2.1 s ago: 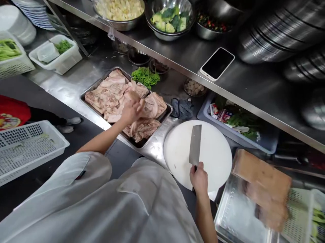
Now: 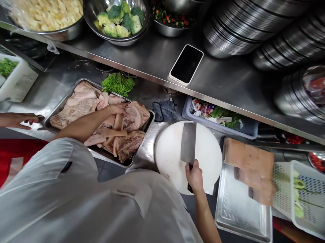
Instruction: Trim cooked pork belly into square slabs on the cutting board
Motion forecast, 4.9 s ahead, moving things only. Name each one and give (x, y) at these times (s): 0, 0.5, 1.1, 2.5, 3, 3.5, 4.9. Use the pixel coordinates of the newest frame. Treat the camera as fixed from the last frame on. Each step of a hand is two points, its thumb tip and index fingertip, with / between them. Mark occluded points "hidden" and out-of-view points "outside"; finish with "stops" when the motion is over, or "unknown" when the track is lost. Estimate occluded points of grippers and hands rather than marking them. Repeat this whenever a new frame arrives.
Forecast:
steel cleaver with black handle: (188, 147) (188, 148) (162, 140) (158, 131) (161, 119) (158, 133) (241, 212)
long cooked pork belly slab: (136, 115) (138, 118) (138, 121) (141, 114) (127, 104) (146, 107) (189, 138)
left hand: (132, 116)/(134, 105) (134, 120)/(138, 107) (133, 125)/(135, 112) (141, 118)/(141, 106) (126, 105)/(116, 94) (147, 111)/(145, 97) (205, 139)/(204, 131)
right hand: (188, 163)/(190, 165) (188, 164)/(190, 166) (164, 154)/(165, 152) (158, 144)/(160, 142) (163, 137)/(166, 136) (157, 140)/(163, 139) (247, 239)/(243, 235)

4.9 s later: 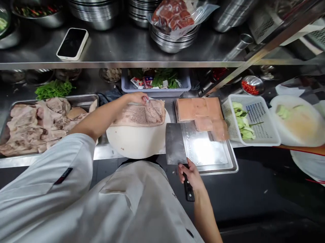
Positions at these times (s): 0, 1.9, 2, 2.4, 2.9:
steel cleaver with black handle: (177, 148) (172, 115) (173, 121) (171, 119) (172, 129)
long cooked pork belly slab: (140, 113) (136, 128) stops
left hand: (144, 106)/(147, 101) (157, 116)/(154, 109) stops
right hand: (178, 164)/(183, 165) (175, 127)/(180, 127) (178, 131)/(183, 131) (175, 129)/(181, 129) (174, 133)/(179, 134)

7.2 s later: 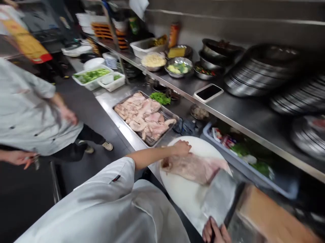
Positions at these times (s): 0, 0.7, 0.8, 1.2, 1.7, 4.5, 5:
steel cleaver with black handle: hidden (225, 210) (219, 198) (207, 181) (204, 173) (183, 169) (180, 157)
long cooked pork belly slab: (194, 167) (187, 163) (188, 163) (192, 166) (195, 164) (204, 169) (204, 169)
small pork trimming: hidden hidden hidden hidden hidden (178, 153) (179, 146)
left hand: (190, 155)/(187, 149) (203, 170)/(206, 165) (199, 167)/(203, 162) (170, 165)/(173, 153) (176, 157)/(180, 145) (177, 159)/(185, 148) (175, 155)/(183, 144)

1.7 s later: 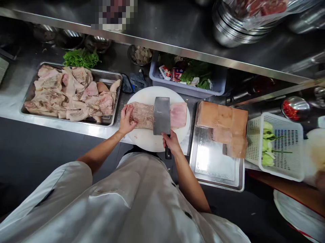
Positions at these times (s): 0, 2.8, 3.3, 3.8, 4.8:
steel cleaver with black handle: (162, 119) (146, 127) (139, 119) (114, 106) (142, 123)
long cooked pork belly slab: (155, 116) (164, 115) stops
small pork trimming: hidden (141, 114) (138, 108) (112, 94) (77, 79)
left hand: (137, 120)/(133, 107) (138, 122)/(140, 107) (135, 119)/(137, 104) (114, 107)/(112, 92) (132, 104)/(135, 103)
right hand: (162, 134)/(166, 135) (141, 134)/(146, 136) (135, 131)/(139, 132) (110, 120)/(113, 118) (139, 136)/(145, 137)

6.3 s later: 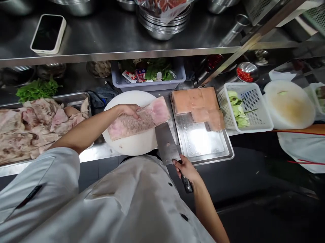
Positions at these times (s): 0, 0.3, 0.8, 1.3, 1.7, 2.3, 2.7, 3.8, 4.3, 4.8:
steel cleaver with black handle: (168, 146) (144, 137) (168, 134) (169, 132) (169, 135) (172, 121) (140, 126) (130, 110) (132, 113) (135, 117)
long cooked pork belly slab: (139, 119) (127, 113) (129, 122) (128, 120) (132, 122) (136, 121) (134, 122) (132, 119) (130, 120) (134, 121)
left hand: (140, 120)/(144, 118) (127, 109)/(128, 104) (134, 125)/(138, 119) (132, 118)/(128, 112) (139, 118)/(139, 116) (135, 119)/(132, 108) (98, 126)/(98, 121) (134, 123)/(133, 116) (133, 122)/(133, 117) (126, 123)/(120, 117)
right hand: (171, 161)/(176, 161) (149, 145)/(153, 143) (172, 144)/(177, 143) (170, 150)/(175, 145) (168, 152)/(171, 146) (174, 143)/(176, 134) (148, 147)/(148, 138) (137, 127)/(136, 121) (140, 132)/(140, 125) (142, 134)/(142, 127)

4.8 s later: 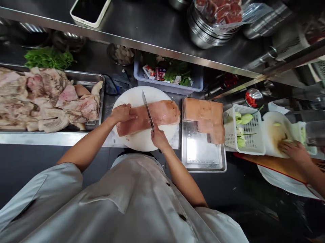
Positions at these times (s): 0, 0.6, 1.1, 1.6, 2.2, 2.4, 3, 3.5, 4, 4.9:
steel cleaver with black handle: (149, 113) (144, 115) (147, 125) (145, 120) (141, 110) (144, 119) (151, 132) (148, 129) (132, 128) (122, 120)
long cooked pork belly slab: (147, 117) (135, 128) stops
left hand: (138, 117)/(132, 109) (129, 125)/(123, 127) (141, 127)/(140, 119) (142, 127)/(141, 118) (142, 126)/(141, 117) (142, 126)/(141, 118) (142, 127)/(142, 118) (143, 127)/(142, 119) (112, 123)/(115, 120) (123, 123)/(124, 122)
right hand: (153, 132)/(152, 124) (150, 132)/(149, 126) (157, 149)/(156, 145) (154, 142)/(152, 137) (149, 130)/(145, 124) (151, 136)/(149, 132) (157, 151)/(156, 147) (156, 151)/(155, 148) (140, 156)/(141, 154) (127, 148)/(129, 141)

